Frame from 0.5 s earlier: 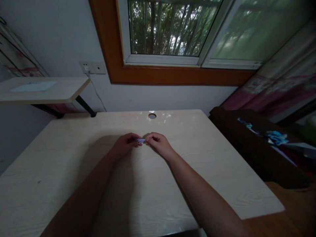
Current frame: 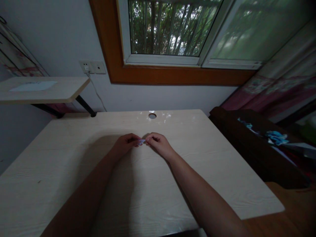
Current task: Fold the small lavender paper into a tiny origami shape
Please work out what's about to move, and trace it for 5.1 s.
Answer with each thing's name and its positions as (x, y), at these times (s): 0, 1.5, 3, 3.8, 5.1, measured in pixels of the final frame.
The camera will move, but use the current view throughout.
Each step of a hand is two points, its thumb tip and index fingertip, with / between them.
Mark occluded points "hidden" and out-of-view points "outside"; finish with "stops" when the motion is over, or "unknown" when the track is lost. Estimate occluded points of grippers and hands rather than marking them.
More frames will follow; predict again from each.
left hand: (140, 141)/(141, 141) (142, 146)/(143, 135) (139, 140)/(140, 135) stops

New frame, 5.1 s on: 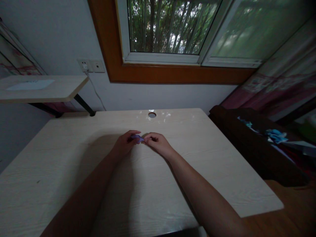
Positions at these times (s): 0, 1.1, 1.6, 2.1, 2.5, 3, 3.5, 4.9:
left hand: (139, 140)/(140, 133) (139, 138)/(139, 130) (139, 140)/(138, 137) (142, 143)/(141, 141) (140, 142)/(141, 141) (138, 139)/(138, 139) stops

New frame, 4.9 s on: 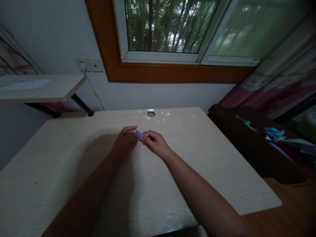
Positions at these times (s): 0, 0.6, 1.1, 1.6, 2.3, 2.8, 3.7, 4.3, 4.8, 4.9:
left hand: (137, 139)/(138, 138) (135, 139)/(136, 135) (135, 138)/(134, 132) (136, 138)/(134, 132) (139, 142)/(140, 139) (139, 142)/(141, 142) (137, 140)/(138, 139) stops

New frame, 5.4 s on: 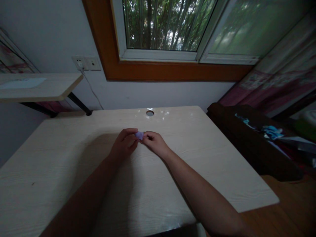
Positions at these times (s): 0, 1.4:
left hand: (137, 141)/(138, 140) (132, 136)/(134, 130)

